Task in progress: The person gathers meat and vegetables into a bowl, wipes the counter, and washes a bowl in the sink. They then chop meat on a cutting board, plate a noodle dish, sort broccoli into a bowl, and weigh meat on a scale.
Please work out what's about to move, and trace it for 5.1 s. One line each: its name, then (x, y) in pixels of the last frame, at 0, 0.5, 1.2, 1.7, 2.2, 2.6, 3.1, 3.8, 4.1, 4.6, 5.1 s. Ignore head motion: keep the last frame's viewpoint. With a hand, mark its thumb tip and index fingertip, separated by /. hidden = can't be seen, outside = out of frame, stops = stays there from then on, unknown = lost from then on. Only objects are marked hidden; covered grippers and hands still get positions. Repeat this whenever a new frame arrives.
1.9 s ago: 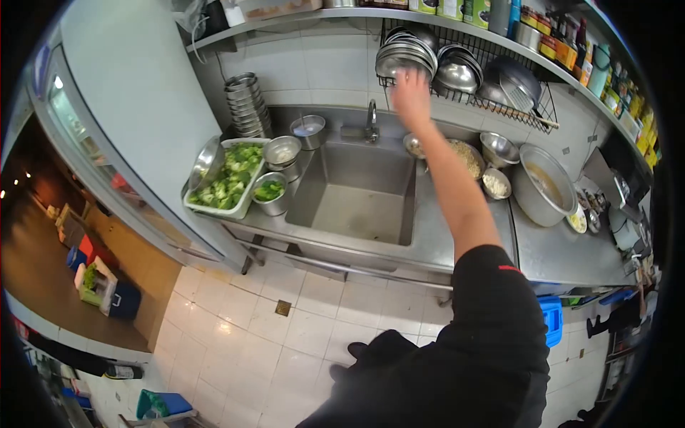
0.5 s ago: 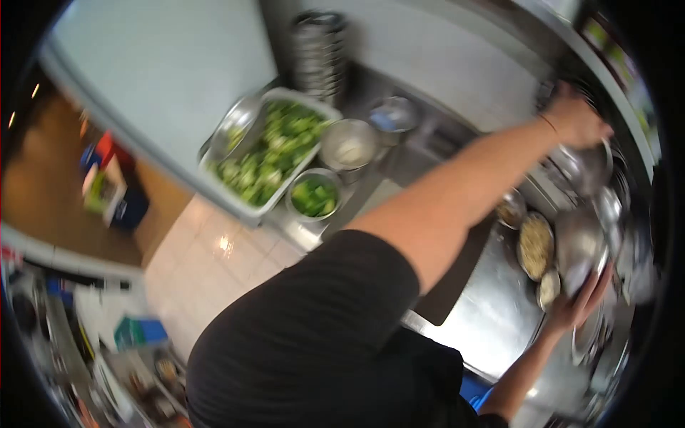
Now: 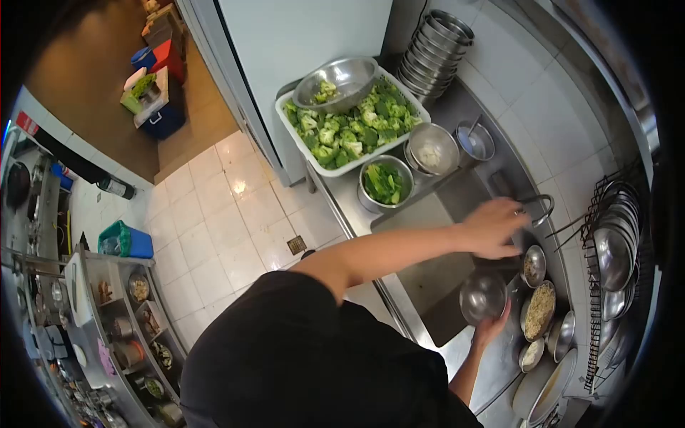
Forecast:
small steel bowl for broccoli: (484, 297) (252, 142) (269, 121) (268, 145) (294, 126) (306, 114) (312, 111) (284, 117) (298, 118) (291, 123) (277, 130)
wide shallow steel bowl: (336, 86) (336, 86) (337, 85) (371, 71) stops
broccoli florets: (325, 92) (316, 96) (268, 130) (271, 144) (292, 126) (301, 116) (310, 109) (283, 119) (297, 121) (291, 125) (277, 133)
left hand: (510, 253)/(525, 219) (240, 157)/(238, 141) (255, 131)/(258, 120) (254, 160)/(254, 144) (281, 137)/(279, 125) (295, 120)/(290, 109) (294, 122)/(298, 112) (270, 133)/(272, 118) (282, 132)/(284, 119) (277, 138)/(276, 121) (263, 145)/(261, 130)
right hand: (486, 309)/(499, 290) (321, 87)/(316, 82) (369, 67)/(380, 59) (397, 91)/(400, 91) (351, 118)/(351, 90) (359, 106)/(358, 94) (333, 99)/(327, 87) (368, 118)/(365, 106) (335, 100)/(335, 88) (342, 109)/(334, 97) (338, 102)/(341, 87)

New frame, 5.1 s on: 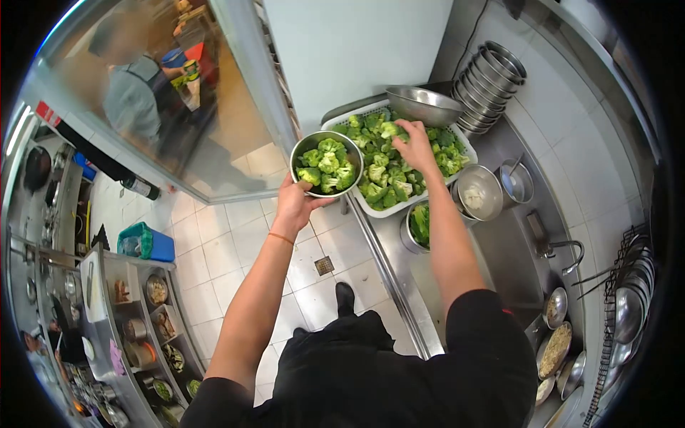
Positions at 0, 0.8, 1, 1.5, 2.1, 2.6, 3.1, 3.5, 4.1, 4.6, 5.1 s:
small steel bowl for broccoli: (326, 164) (252, 256) (185, 330) outside outside outside outside (188, 390) (275, 270) (246, 264) (245, 264)
broccoli florets: (326, 167) (251, 261) (183, 333) outside outside outside outside (188, 391) (274, 269) (245, 264) (239, 262)
left hand: (311, 180)/(308, 162) (237, 279)/(229, 250) (186, 351)/(170, 329) outside outside outside outside (189, 407)/(176, 391) (258, 290)/(255, 264) (233, 284)/(229, 262) (233, 284)/(230, 263)
right hand: (391, 137)/(394, 120) (228, 241)/(220, 216) (175, 340)/(168, 332) (151, 421)/(149, 420) (202, 396)/(205, 392) (201, 410)/(203, 406) (205, 415)/(201, 411) (183, 393)/(179, 390) (379, 167)/(374, 154) (275, 253)/(263, 237) (245, 289)/(233, 277)

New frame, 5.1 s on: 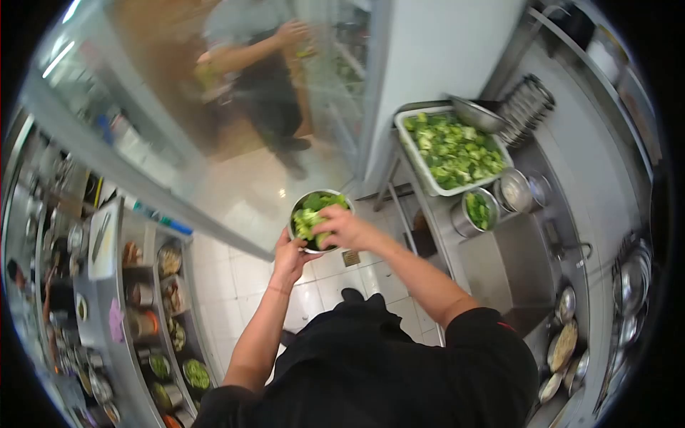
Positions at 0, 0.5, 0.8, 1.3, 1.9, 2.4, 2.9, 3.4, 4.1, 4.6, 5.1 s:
small steel bowl for broccoli: (321, 220) (313, 258) (256, 309) (127, 353) (93, 334) (84, 330) stops
broccoli florets: (317, 217) (312, 258) (255, 310) (126, 353) (93, 334) (84, 332) stops
purple cloth: (116, 320) (116, 320) (116, 320) (116, 320) (113, 321) (119, 311) (128, 363) outside outside stops
left hand: (304, 240)/(302, 220) (297, 275)/(295, 255) (255, 328)/(247, 313) (137, 365)/(132, 362) (99, 343)/(100, 344) (134, 405)/(135, 403) outside outside outside outside outside
right hand: (324, 242)/(314, 228) (437, 155)/(437, 146) (305, 281)/(306, 276) (214, 289)/(217, 283) (102, 314)/(99, 313) (112, 325)/(107, 322) (125, 377)/(118, 372) outside outside outside outside

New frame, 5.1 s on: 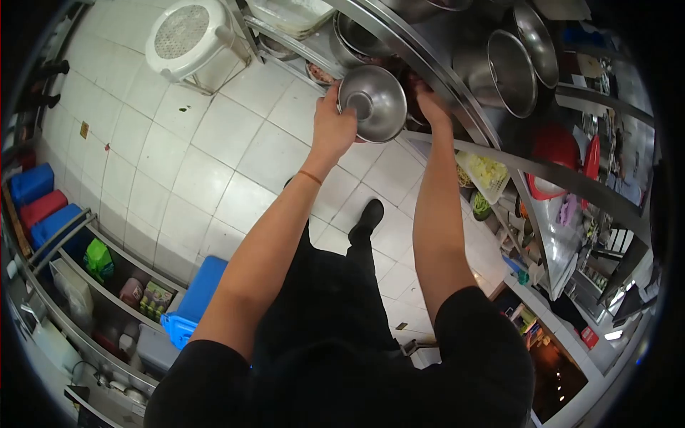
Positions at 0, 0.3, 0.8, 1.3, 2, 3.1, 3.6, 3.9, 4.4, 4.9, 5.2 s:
small empty steel bowl: (371, 104) (324, 101) (290, 148) (464, 220) (581, 109) stops
steel mixing bowl for meat: (362, 36) (361, 39) (402, 89) (511, 288) (535, 291) (370, 112) (404, 180) (555, 218) (588, 169) (595, 183) (597, 190)
raw red meat slices: hidden hidden hidden hidden hidden (410, 105) (396, 171) (543, 225) (578, 171) (588, 181) (590, 188)
left hand: (349, 106)/(343, 80) (304, 109)/(299, 87) (281, 168)/(270, 145) (476, 217)/(481, 206) (597, 175)/(594, 170) (351, 122)/(340, 90) (373, 178)/(384, 149) (533, 204)/(542, 182) (586, 156)/(582, 140) (595, 169)/(586, 153) (603, 173)/(590, 146)
right hand: (408, 81)/(419, 76) (375, 52)/(382, 47) (417, 100)/(410, 97) (510, 283)/(508, 279) (526, 290)/(526, 288) (408, 84)/(415, 82) (392, 184)/(388, 162) (553, 235)/(550, 227) (596, 172)/(596, 163) (604, 183)/(603, 175) (616, 190)/(615, 183)

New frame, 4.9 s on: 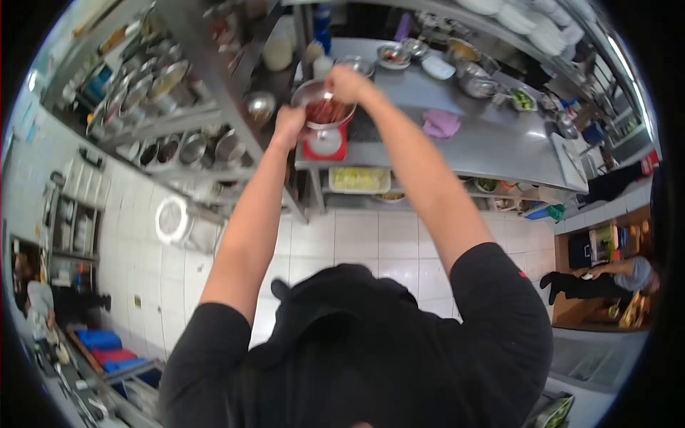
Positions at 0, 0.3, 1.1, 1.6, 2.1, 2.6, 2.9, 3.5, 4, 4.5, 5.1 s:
steel mixing bowl for meat: (323, 104) (324, 105) (319, 146) (218, 248) (208, 214) (409, 221) (499, 202) (533, 166) hidden hidden (547, 124)
raw red meat slices: (324, 110) (325, 110) (311, 152) (212, 248) (204, 216) (408, 217) (497, 200) (537, 166) hidden hidden (547, 126)
left hand: (304, 105)/(306, 105) (301, 100)/(294, 104) (289, 159)/(283, 138) (210, 258)/(199, 251) (197, 224)/(193, 210) (395, 220)/(405, 203) (493, 196)/(499, 181) (535, 154)/(535, 152) (541, 96)/(539, 93) (540, 92)/(538, 91) (548, 109)/(543, 104)
right hand: (335, 91)/(332, 89) (331, 82)/(329, 81) (315, 147)/(312, 144) (197, 182)/(196, 175) (200, 202)/(198, 193) (399, 223)/(401, 205) (488, 206)/(489, 197) (541, 162)/(538, 158) (572, 139)/(570, 139) (568, 140)/(566, 142) (569, 143)/(567, 145)

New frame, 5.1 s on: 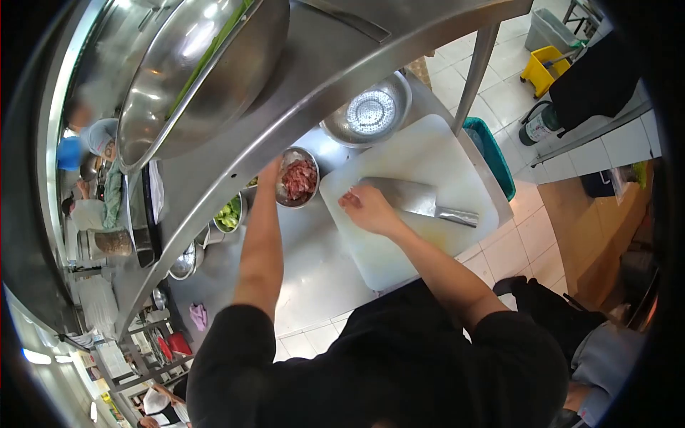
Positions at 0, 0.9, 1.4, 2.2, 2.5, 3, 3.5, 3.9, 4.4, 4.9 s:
steel mixing bowl for meat: (295, 177) (303, 160) hidden hidden hidden hidden hidden hidden hidden hidden
small steel bowl of pink and orange food: hidden (285, 166) (253, 201) (203, 265) hidden hidden hidden hidden hidden hidden
white square dish of stir-fry: hidden hidden hidden (272, 311) (293, 404) outside outside outside outside outside
left hand: (278, 144)/(265, 142) (273, 161)/(267, 159) (264, 140)/(264, 141) (280, 318)/(283, 313) (307, 407)/(308, 403) outside outside outside outside outside
right hand: (343, 198)/(348, 200) (368, 232)/(370, 233) (372, 240)/(375, 241) (279, 331)/(284, 328) (262, 399)/(266, 398) outside (250, 426)/(252, 424) (197, 375)/(197, 372) (189, 402)/(186, 397) (194, 405)/(194, 401)

